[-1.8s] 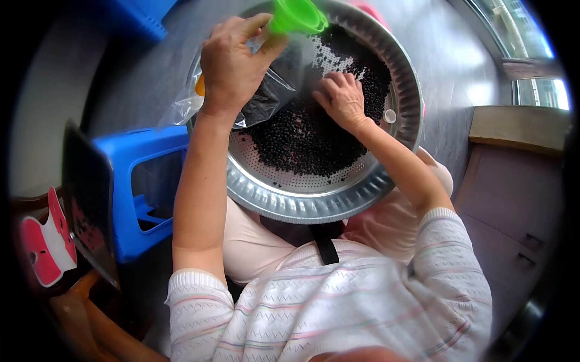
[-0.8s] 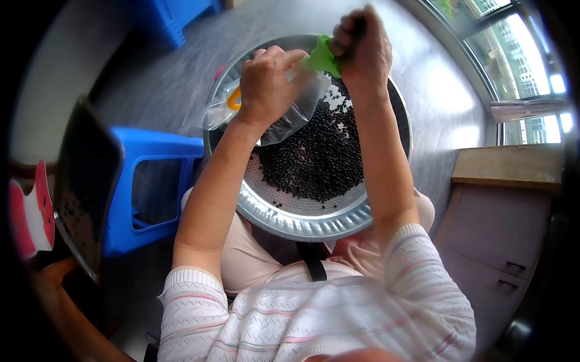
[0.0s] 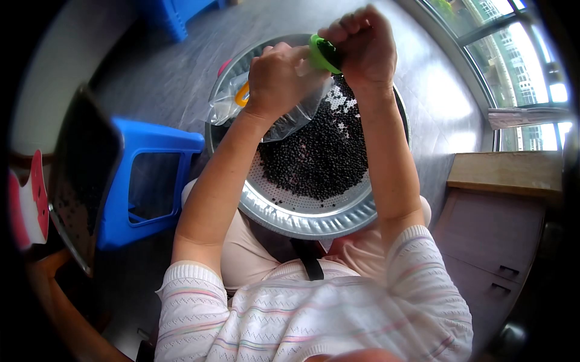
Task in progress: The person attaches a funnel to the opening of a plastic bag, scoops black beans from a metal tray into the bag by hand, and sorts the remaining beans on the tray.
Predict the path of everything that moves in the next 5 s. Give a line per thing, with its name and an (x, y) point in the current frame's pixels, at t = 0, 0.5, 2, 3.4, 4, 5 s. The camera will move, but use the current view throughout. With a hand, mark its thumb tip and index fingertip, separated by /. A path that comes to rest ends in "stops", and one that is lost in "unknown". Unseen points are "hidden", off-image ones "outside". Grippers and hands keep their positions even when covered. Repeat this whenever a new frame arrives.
green plastic funnel: (323, 54) (325, 56) (352, 54) (375, 67) (339, 134) (342, 135)
clear plastic spout bag with orange handle: (290, 114) (294, 113) (285, 106) (279, 107) (287, 105) (276, 106)
left hand: (329, 75)/(316, 59) (326, 75)/(314, 58) (283, 72)/(276, 72) (281, 72)/(274, 70) (279, 73)/(272, 70) (255, 66)/(249, 65)
right hand: (373, 4)/(359, 17) (363, 72)/(347, 77) (380, 62)/(366, 64) (405, 75)/(390, 72) (343, 149)/(345, 146) (329, 45)/(331, 48)

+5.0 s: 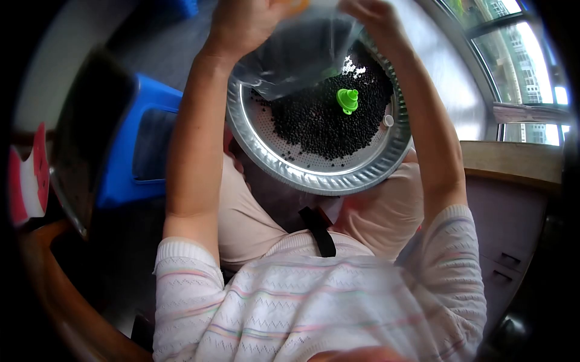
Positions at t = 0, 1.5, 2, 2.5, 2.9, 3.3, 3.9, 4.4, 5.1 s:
clear plastic spout bag with orange handle: (295, 50) (204, 62) (195, 63) (199, 67) (202, 68) (220, 58) (280, 56) (294, 53) (285, 60)
pile of black beans: (326, 119) (347, 80) (350, 73) (350, 76) (352, 73) (361, 94) (363, 84) (363, 96) (362, 92)
left hand: (281, 9)/(274, 10) (152, 12)/(149, 11) (142, 19)/(142, 19) (149, 27)/(149, 26) (156, 25)/(156, 25) (183, 6)/(183, 5) outside (325, 1)/outside outside/(300, 2)
right hand: (342, 5)/(344, 9) (245, 107)/(242, 98) (297, 66)/(296, 52) (301, 54)/(304, 44) (270, 40)/(270, 34) (330, 55)/(332, 50) (311, 102)/(304, 90) (305, 157)/(295, 148) (310, 109)/(307, 101)

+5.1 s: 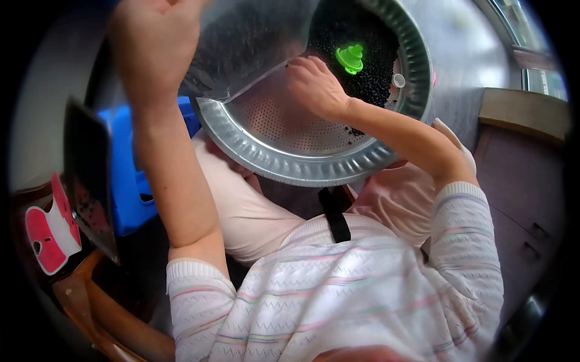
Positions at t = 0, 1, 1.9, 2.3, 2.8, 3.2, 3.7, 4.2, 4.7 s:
green plastic funnel: (350, 58) (402, 29) (424, 33) (404, 35) (360, 61) (383, 21) outside outside outside
clear plastic spout bag with orange handle: (246, 43) (243, 41) (243, 41) (243, 41) (243, 41) (291, 32) (267, 38) (264, 39) (263, 44)
pile of black beans: (358, 52) (358, 49) (366, 32) (352, 34) stops
left hand: outside (371, 138)/(388, 127) (358, 65)/(355, 30) (376, 38)/(363, 23) (354, 47)/(348, 44) outside outside outside outside
right hand: (297, 87)/(291, 80) (416, 24)/(407, 24) (437, 30)/(429, 30) (419, 29)/(409, 32) (388, 76)/(373, 63) (391, 34)/(388, 24) outside outside outside

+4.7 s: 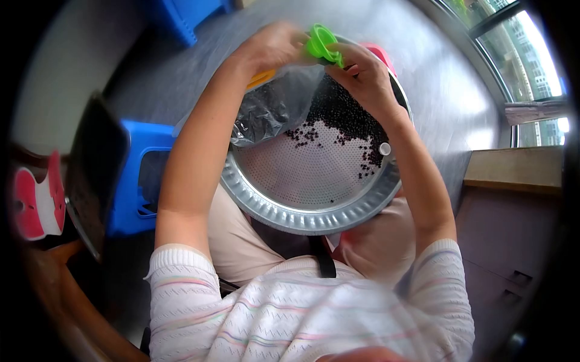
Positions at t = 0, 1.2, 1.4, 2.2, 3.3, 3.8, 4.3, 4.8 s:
green plastic funnel: (322, 44) (324, 49) (325, 49) (324, 49) (324, 51) (323, 52) (325, 57) (327, 49)
left hand: (319, 60)/(318, 50) (338, 64)/(335, 47) (339, 66)/(333, 46) (338, 65)/(333, 44) (333, 56)/(332, 45) (330, 49)/(333, 51) (332, 58)/(332, 49) (332, 47)/(332, 45)
right hand: (329, 67)/(330, 45) (336, 32)/(335, 41) (338, 33)/(336, 42) (337, 33)/(332, 42) (340, 48)/(330, 49) (338, 46)/(327, 49) (336, 59)/(327, 61) (347, 68)/(342, 67)

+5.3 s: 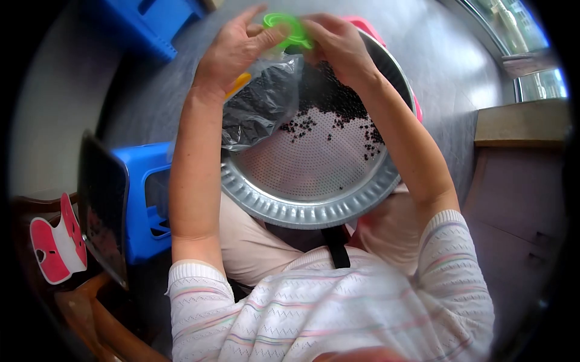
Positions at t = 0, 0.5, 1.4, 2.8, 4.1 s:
left hand: (290, 28)/(281, 12) (295, 52)/(290, 15) (289, 47)/(285, 9) (281, 45)/(269, 9) (253, 63)/(257, 30)
right hand: (304, 20)/(294, 24) (339, 51)/(345, 44) outside/(333, 4) outside (301, 24)/(290, 21)

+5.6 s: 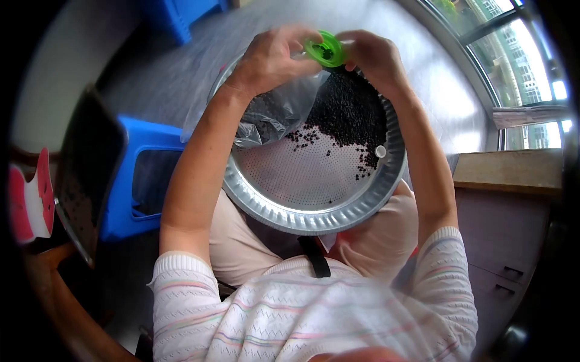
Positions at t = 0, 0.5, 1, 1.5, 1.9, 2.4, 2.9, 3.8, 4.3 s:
left hand: (324, 66)/(323, 38) (321, 64)/(311, 47) (322, 64)/(311, 45) (325, 62)/(314, 46) (325, 61)/(320, 44) (326, 61)/(322, 44) (321, 61)/(313, 38) (326, 66)/(311, 29) (324, 63)/(311, 31)
right hand: (345, 47)/(337, 38) (354, 41)/(343, 40) (327, 101)/(333, 101) (386, 13)/(374, 22) outside/(350, 10) outside/(352, 12) (348, 40)/(335, 46) (342, 47)/(331, 52) (346, 77)/(348, 74)

